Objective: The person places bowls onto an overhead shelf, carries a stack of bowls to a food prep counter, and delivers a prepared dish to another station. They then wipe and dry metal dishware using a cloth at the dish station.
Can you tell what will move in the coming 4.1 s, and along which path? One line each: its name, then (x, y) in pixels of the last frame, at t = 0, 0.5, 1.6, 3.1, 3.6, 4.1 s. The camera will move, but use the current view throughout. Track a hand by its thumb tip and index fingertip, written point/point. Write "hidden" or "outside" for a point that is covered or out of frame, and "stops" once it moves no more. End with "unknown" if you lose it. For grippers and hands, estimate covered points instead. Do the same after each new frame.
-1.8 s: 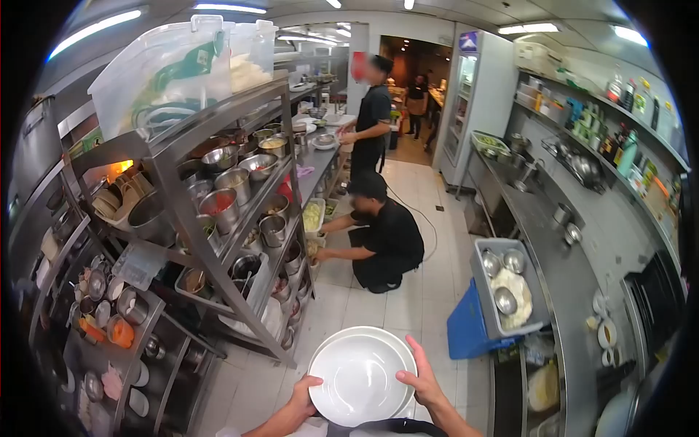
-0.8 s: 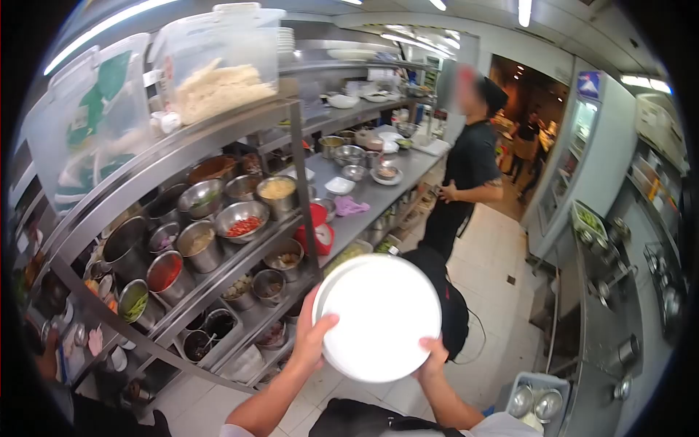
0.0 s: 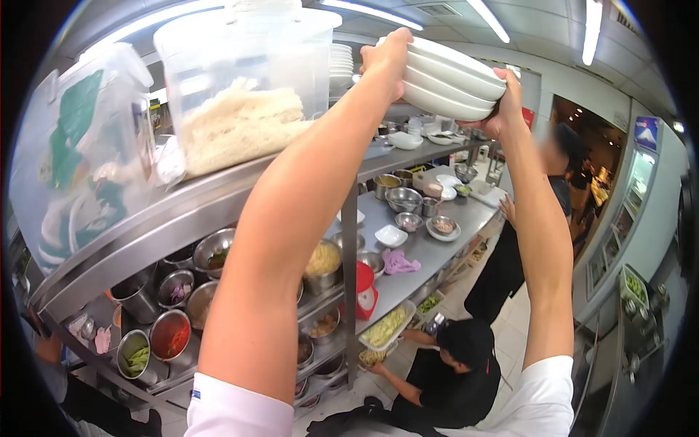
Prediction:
stack of round white bowls: (448, 80) (407, 81) (402, 76) hidden hidden hidden
left hand: (409, 42)/(387, 54) (377, 56)/(367, 65) (399, 63)/(384, 54) outside unknown
right hand: (494, 69)/(465, 73) (439, 69)/(421, 76) (424, 65)/(413, 72) (471, 73)/(459, 42) unknown

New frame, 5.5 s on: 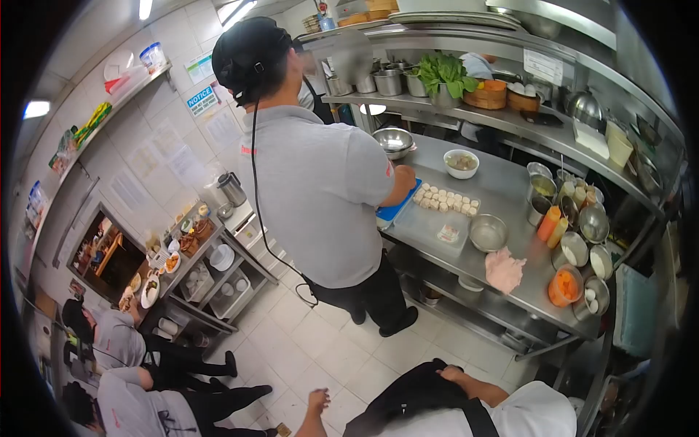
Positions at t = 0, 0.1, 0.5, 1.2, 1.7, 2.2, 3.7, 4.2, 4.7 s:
left hand: (329, 389)/(329, 390) (328, 376)/(329, 376) (398, 374)/(398, 374) (353, 366)/(348, 368) (282, 342)/(282, 341) (265, 324)/(273, 327) (276, 179)/(279, 182) (292, 152)/(296, 153) (304, 138)/(305, 142)
right hand: (435, 371)/(441, 374) (437, 366)/(445, 368) (464, 335)/(468, 339) (405, 332)/(408, 336) (339, 351)/(346, 357) (326, 341)/(331, 346) (273, 167)/(277, 164) (285, 150)/(296, 147) (303, 142)/(306, 144)

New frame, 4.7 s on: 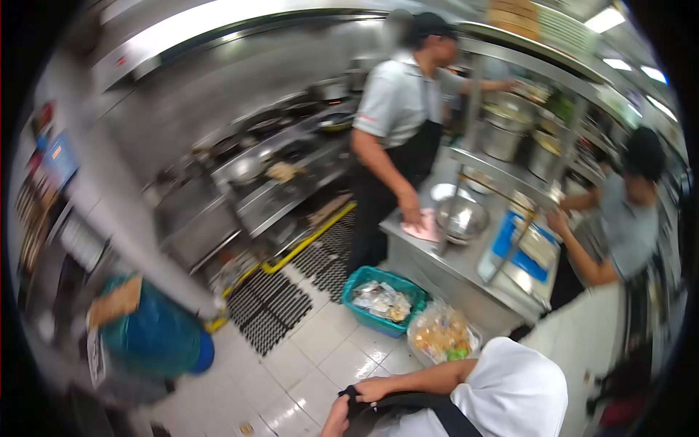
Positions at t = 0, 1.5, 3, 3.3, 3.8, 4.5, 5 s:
left hand: (353, 396)/(357, 394) (265, 431)/(268, 433) (133, 435)/(135, 435) (112, 414)/(113, 414) (88, 371)/(91, 373) (91, 364)/(95, 363) (95, 367)/(95, 364)
right hand: (355, 400)/(351, 395) (169, 329)/(170, 331) (105, 312)/(99, 300) (103, 313)/(100, 300) (75, 327)/(77, 324) (95, 382)/(98, 375) (99, 380)/(103, 377)

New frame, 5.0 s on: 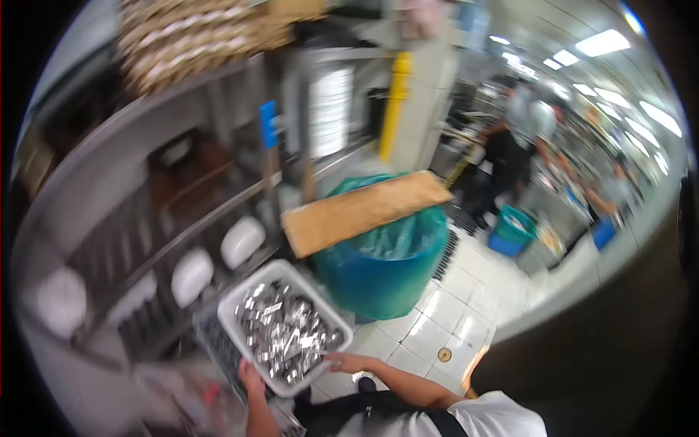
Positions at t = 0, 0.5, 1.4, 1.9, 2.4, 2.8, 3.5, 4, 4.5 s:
stack of square white bowls: (192, 276) (192, 276) (194, 287) (203, 292) (181, 297) (228, 340) (489, 372) (501, 328) (515, 248)
left hand: (251, 362)/(249, 355) (253, 364)/(251, 359) (175, 290)/(173, 292) (177, 287)/(182, 284) (156, 307)/(167, 301) (199, 328)/(186, 317) (470, 348)/(458, 333) (438, 326)/(436, 325) unknown
right hand: (330, 372)/(325, 361) (349, 387)/(337, 377) (202, 251)/(202, 258) (226, 254)/(221, 259) (200, 265)/(197, 277) (263, 317)/(250, 324) (540, 374)/(521, 355) (553, 338)/(543, 319) (546, 262)/(534, 253)

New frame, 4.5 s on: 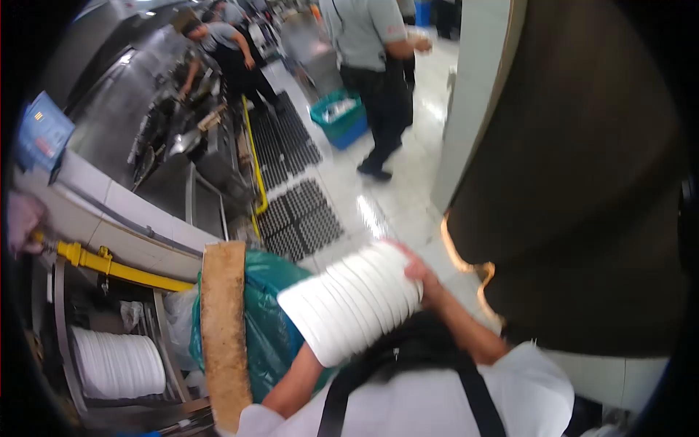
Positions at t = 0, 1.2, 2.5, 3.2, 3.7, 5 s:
stack of square white bowls: (351, 303) (364, 109) (340, 59) (368, 31) (378, 27) (408, 16)
right hand: (413, 268)/(382, 243) (397, 96)/(377, 100) (363, 45)/(351, 52) (383, 17)/(376, 23) (396, 19)/(392, 24) (424, 16)/(414, 18)

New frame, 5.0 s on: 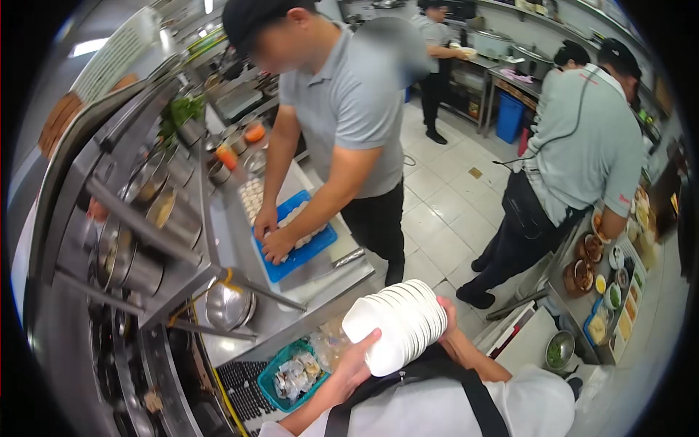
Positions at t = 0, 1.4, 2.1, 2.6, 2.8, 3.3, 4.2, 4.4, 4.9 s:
stack of square white bowls: (395, 326) (449, 89) (415, 68) (367, 57) (360, 57) (357, 61) (344, 46) (348, 39) (358, 30)
left hand: (381, 331)/(382, 324) (439, 79)/(440, 83) (407, 67)/(408, 72) (359, 58)/(361, 61) (353, 57)/(356, 59) (352, 57)/(354, 61) (338, 42)/(338, 45) (342, 36)/(344, 39) (352, 27)/(355, 29)
right hand: (441, 296)/(413, 297) (476, 88)/(463, 84) (439, 60)/(424, 62) (385, 47)/(374, 52) (377, 47)/(367, 52) (370, 53)/(362, 60) (354, 41)/(347, 46) (359, 33)/(354, 38) (369, 25)/(366, 28)

